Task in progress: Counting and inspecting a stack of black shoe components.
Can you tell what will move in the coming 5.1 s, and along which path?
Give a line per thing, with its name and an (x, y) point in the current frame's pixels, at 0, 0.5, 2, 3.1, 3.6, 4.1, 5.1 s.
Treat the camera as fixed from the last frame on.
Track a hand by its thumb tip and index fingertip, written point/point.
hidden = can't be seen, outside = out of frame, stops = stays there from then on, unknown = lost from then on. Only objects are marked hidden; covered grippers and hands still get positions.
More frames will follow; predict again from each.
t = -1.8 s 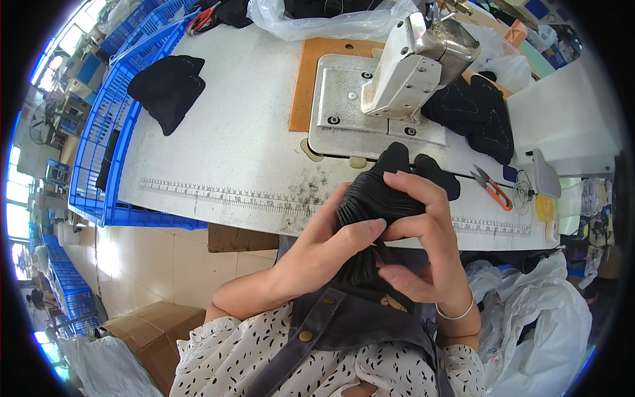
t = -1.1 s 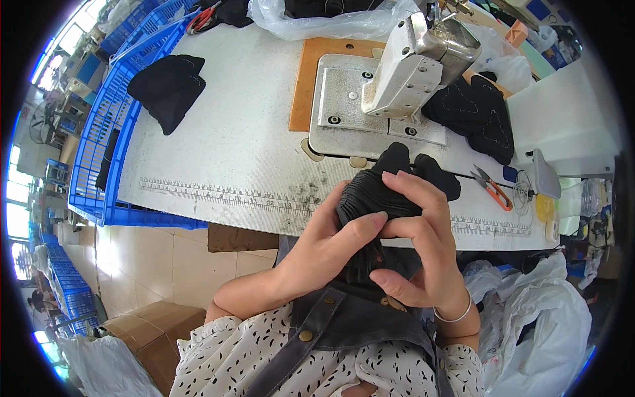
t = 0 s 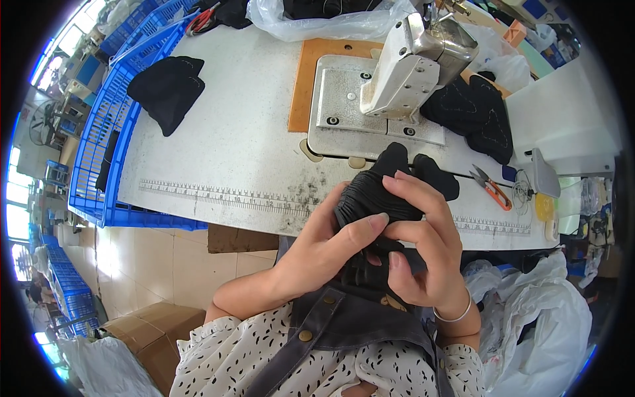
thick stack of black shoe pieces: (370, 216) (350, 207) (270, 132) (261, 128) (283, 151) (326, 189) (306, 176)
single black shoe piece: hidden hidden hidden hidden (260, 80) (367, 139) (337, 155)
left hand: (380, 214)/(381, 195) (355, 200)/(362, 183) (268, 113)/(278, 127) (243, 101)/(280, 114) (286, 145)/(287, 142) (335, 181)/(322, 153) (326, 177)/(305, 126)
right hand: (388, 256)/(391, 230) (381, 241)/(375, 235) (300, 13)/(304, 6) (312, 17)/(315, 16) (278, 87)/(300, 68) (376, 158)/(374, 160) (354, 158)/(360, 161)

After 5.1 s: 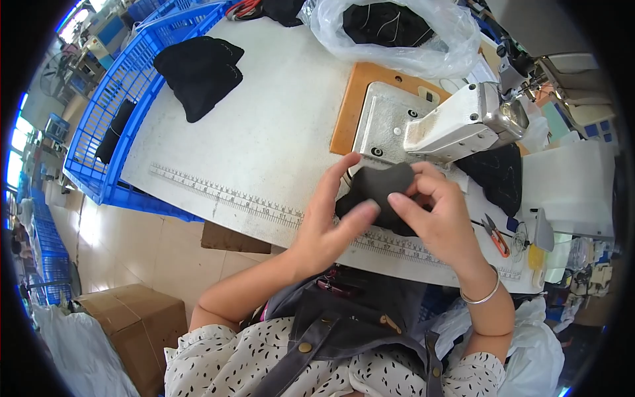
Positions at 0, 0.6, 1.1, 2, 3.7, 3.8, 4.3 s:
thick stack of black shoe pieces: (349, 204) (356, 196) (365, 199) (394, 197) hidden hidden hidden
single black shoe piece: (381, 189) (381, 207) (372, 201) hidden hidden hidden hidden
small stack of black shoe pieces: (412, 214) (412, 214) (412, 214) (412, 214) (435, 215) (437, 226) (443, 231)
left hand: (374, 211)/(354, 152) (346, 227)/(366, 169) (353, 232)/(363, 168) (343, 221)/(364, 168) (427, 223)/(454, 200) (422, 238)/(453, 217) (437, 265)/(466, 225)
right hand: (398, 196)/(400, 198) (396, 233)/(389, 221) (396, 236)/(391, 220) (351, 234)/(352, 221) (430, 252)/(446, 219) (434, 255)/(453, 222) (464, 253)/(460, 248)

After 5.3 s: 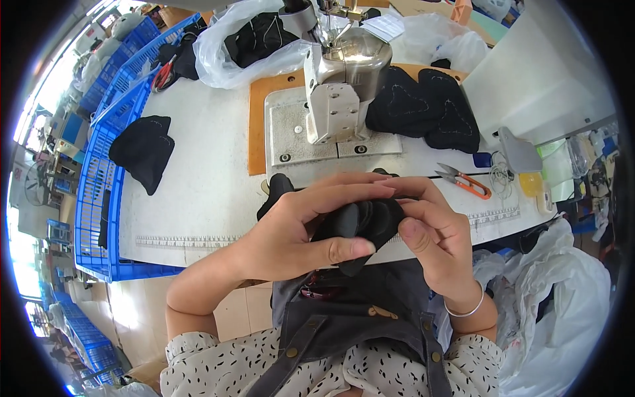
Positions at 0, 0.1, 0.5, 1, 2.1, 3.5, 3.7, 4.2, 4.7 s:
small stack of black shoe pieces: (361, 226) (362, 226) (362, 233) (353, 230) (357, 230) (337, 225) (348, 203) stops
left hand: (368, 260)/(385, 197) (369, 266)/(387, 196) (349, 250)/(382, 199) (341, 224)/(374, 200) (341, 217)/(358, 208) (343, 218)/(328, 204) (312, 217)/(283, 135) (339, 237)/(341, 168) (252, 86)/(247, 84)
right hand: (400, 226)/(389, 220) (402, 228)/(390, 220) (405, 232)/(389, 222) (401, 237)/(396, 227) (394, 238)/(398, 226) (356, 230)/(349, 206) (373, 193)/(365, 177) (357, 224)/(352, 179) (393, 219)/(393, 177)

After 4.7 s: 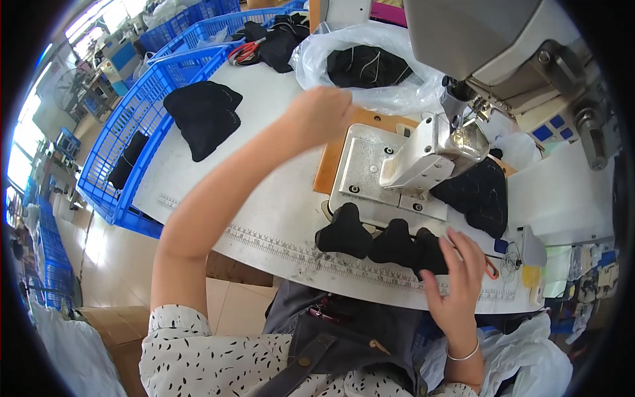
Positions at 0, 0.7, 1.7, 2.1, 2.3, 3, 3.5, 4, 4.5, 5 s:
left hand: (352, 112)/(345, 108) (338, 100)/(330, 96) (367, 108)/(356, 86) (376, 105)/(371, 82) (373, 106)/(366, 88) (375, 97)/(361, 100) (376, 107)/(367, 78) (396, 105)/(384, 88) (381, 104)/(378, 81) (384, 105)/(380, 81)
right hand: (429, 272)/(445, 241) (459, 282)/(467, 265) (458, 282)/(462, 269) stops

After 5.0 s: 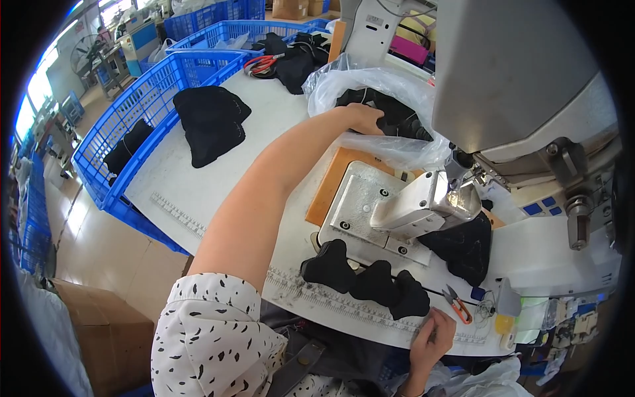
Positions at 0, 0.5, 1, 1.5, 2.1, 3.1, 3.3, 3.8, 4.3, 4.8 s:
loose bunch of black shoe pieces: (389, 121) (385, 121) (386, 121) (385, 110) (381, 102) (251, 207) (254, 212) (249, 226) stops
left hand: (381, 140)/(382, 114) (379, 135)/(375, 113) (379, 134)/(375, 115) (392, 110)/(387, 92) (390, 100)/(372, 80) (235, 217)/(233, 179) (239, 226)/(233, 183) (236, 242)/(230, 199) (237, 241)/(225, 202) (234, 238)/(222, 199)

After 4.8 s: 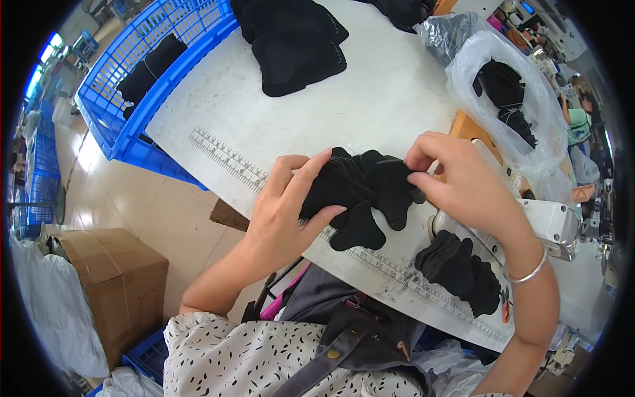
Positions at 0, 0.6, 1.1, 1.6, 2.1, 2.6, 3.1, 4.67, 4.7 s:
loose bunch of black shoe pieces: (351, 191) (347, 192) (342, 193) (342, 193) (340, 196) (335, 198) (317, 162) (382, 256) (383, 259)
left hand: (333, 209)/(328, 154) (322, 198)/(321, 153) (327, 248)/(319, 232) (340, 257)/(335, 246) (345, 244)/(275, 156) (331, 230)/(340, 153) (328, 280)/(231, 113) (380, 329)/(436, 216) (378, 340)/(439, 218)
right hand: (421, 170)/(425, 163) (437, 218)/(425, 205) (400, 241)/(404, 234) (386, 252)/(389, 239) (374, 193)/(348, 180) (350, 187)/(360, 167) (353, 163)/(344, 132) (448, 261)/(451, 247) (447, 258)/(451, 244)

